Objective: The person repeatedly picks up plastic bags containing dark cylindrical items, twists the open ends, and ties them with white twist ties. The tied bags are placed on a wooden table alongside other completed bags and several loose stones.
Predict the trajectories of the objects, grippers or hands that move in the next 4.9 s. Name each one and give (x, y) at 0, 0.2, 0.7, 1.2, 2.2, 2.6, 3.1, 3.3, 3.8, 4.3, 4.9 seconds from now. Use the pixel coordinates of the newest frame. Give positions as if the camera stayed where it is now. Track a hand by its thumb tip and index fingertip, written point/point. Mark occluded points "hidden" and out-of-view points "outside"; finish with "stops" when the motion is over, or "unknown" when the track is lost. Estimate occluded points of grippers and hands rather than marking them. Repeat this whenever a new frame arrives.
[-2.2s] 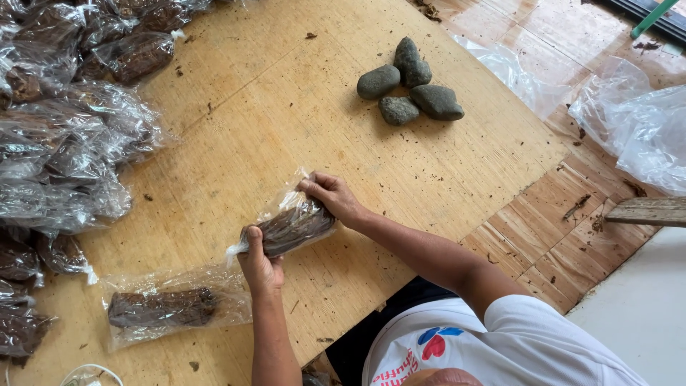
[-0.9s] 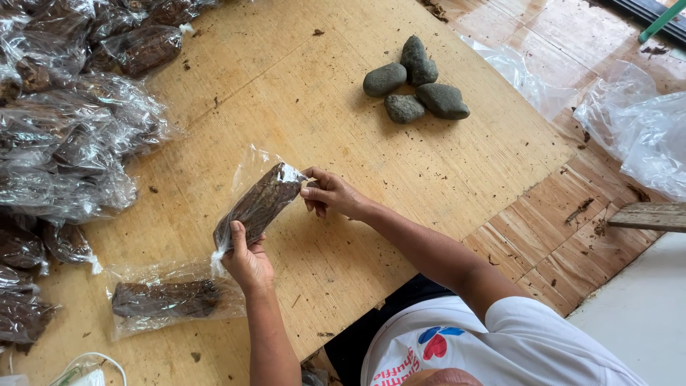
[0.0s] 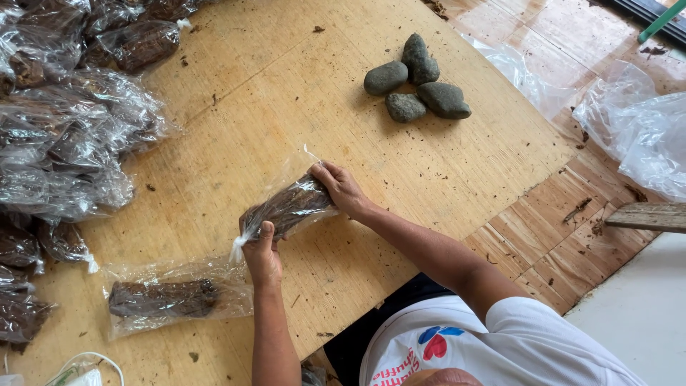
clear bag with brown bundle: (287, 209) (287, 209) (274, 217) (315, 240) hidden hidden hidden hidden hidden hidden hidden
clear bag with brown bundle: (163, 298) (163, 298) (163, 298) (163, 298) (166, 297) (223, 240) (245, 230) (239, 236) (259, 241) (268, 234) (233, 266)
left hand: (267, 218)/(256, 212) (268, 219)/(260, 216) (247, 221)/(243, 222) (282, 229)/(281, 208) (151, 277)/(128, 280) (238, 211)/(199, 217) (313, 233)/(287, 199) (283, 219)/(274, 206) (212, 235)/(217, 226) (85, 322)/(53, 281) (145, 290)/(167, 275)
right hand: (310, 168)/(307, 182) (312, 165)/(311, 183) (324, 152)/(316, 165) (319, 143)/(309, 157) (294, 192)/(295, 196) (293, 265)/(267, 230) (301, 205)/(295, 205) (304, 227)/(295, 199) (301, 272)/(273, 222) (294, 262)/(283, 243) (296, 259)/(271, 232)

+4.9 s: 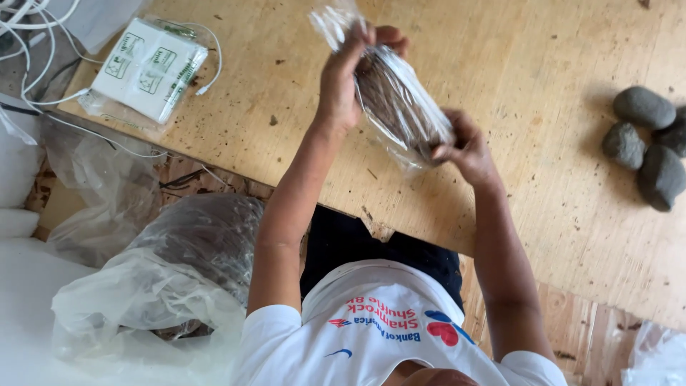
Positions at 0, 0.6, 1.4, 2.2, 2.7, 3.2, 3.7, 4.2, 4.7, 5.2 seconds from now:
clear bag with brown bundle: (399, 102) (437, 101) (419, 229) (425, 236) (436, 235) (439, 240) (434, 231) (426, 148) (432, 137) (404, 164)
left hand: (365, 35)/(383, 45) (366, 43)/(380, 52) (479, 165)/(472, 182) (481, 178)/(466, 196) (486, 189)/(478, 205) (477, 170)/(454, 192) (478, 156)/(454, 181) (395, 63)/(403, 96) (408, 71)/(420, 79) (396, 78)/(398, 86)
right hand: (436, 156)/(435, 114) (498, 110)/(486, 102) (469, 144)/(464, 148) (475, 150)/(469, 158) (478, 140)/(472, 149) (483, 136)/(475, 142) (484, 136)/(478, 126) (422, 187)/(436, 126) (432, 179)/(440, 132) (457, 191)/(424, 143)

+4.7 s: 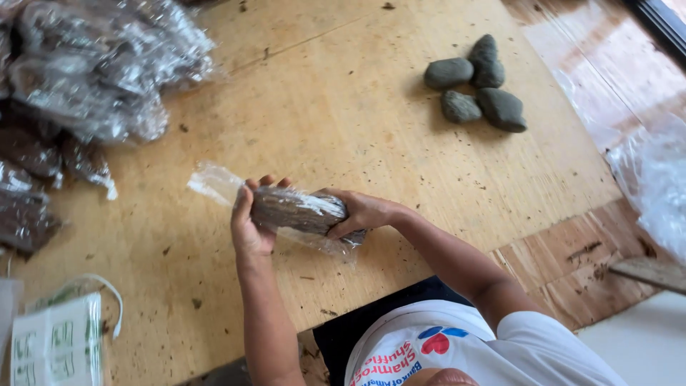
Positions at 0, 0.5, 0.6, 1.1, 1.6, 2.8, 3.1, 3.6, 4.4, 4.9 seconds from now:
clear bag with brown bundle: (303, 212) (301, 247) (316, 266) (343, 293) (353, 280) (367, 273) (347, 264) (348, 275) (325, 292) (320, 304)
left hand: (242, 188)/(255, 185) (240, 195)/(246, 200) (273, 201)/(279, 209) (360, 209)/(362, 221) (364, 209)/(366, 218) (346, 196)/(350, 216) (318, 189)/(324, 201) (343, 197)/(344, 220) (344, 206)/(337, 231) (362, 240)/(344, 258)
right hand: (328, 243)/(308, 203) (344, 247)/(302, 221) (344, 223)/(301, 207) (319, 203)/(311, 217) (330, 191)/(332, 200) (343, 159)/(334, 151) (337, 171)/(322, 151) (328, 178)/(325, 171) (328, 200)/(322, 192) (369, 230)/(379, 241)

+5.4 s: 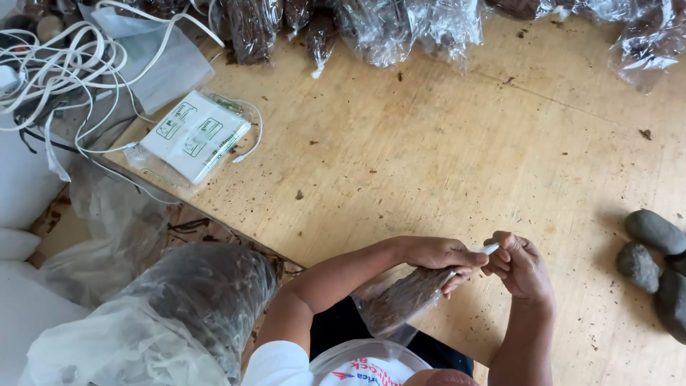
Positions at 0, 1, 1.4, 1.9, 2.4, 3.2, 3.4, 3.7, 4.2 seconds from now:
clear bag with brown bundle: (403, 300) (416, 277) (553, 272) (506, 194) (492, 190) (448, 297) (427, 319) (435, 285) (429, 277)
left hand: (488, 260)/(458, 273) (452, 221)/(447, 222) (470, 216)/(470, 217) (471, 212)/(460, 208) (477, 227)/(473, 223) (471, 274)/(469, 271) (472, 258)/(471, 260) (468, 224)/(461, 223) (467, 217)/(466, 221)
right hand: (508, 234)/(508, 262) (477, 228)/(466, 236) (479, 219)/(467, 225) (464, 222)/(466, 223) (462, 228)/(468, 233) (477, 286)/(480, 283) (484, 270)/(485, 273) (469, 227)/(470, 229) (469, 222)/(468, 225)

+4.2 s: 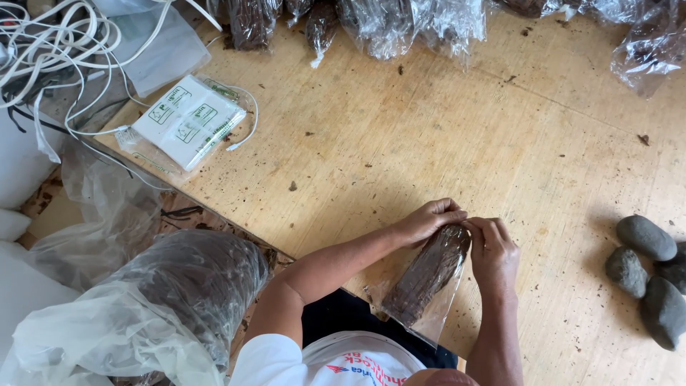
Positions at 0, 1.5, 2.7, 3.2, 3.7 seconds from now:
clear bag with brown bundle: (427, 276) (449, 287) (439, 280) (427, 283) (423, 285)
left hand: (468, 216)/(466, 221) (474, 225)/(470, 220) (451, 213)/(454, 210) (473, 224)/(474, 216) (467, 229)/(468, 224)
right hand: (469, 222)/(469, 224) (470, 225)/(471, 223) (454, 223)/(459, 221) (471, 227)/(471, 224) (473, 227)/(471, 227)

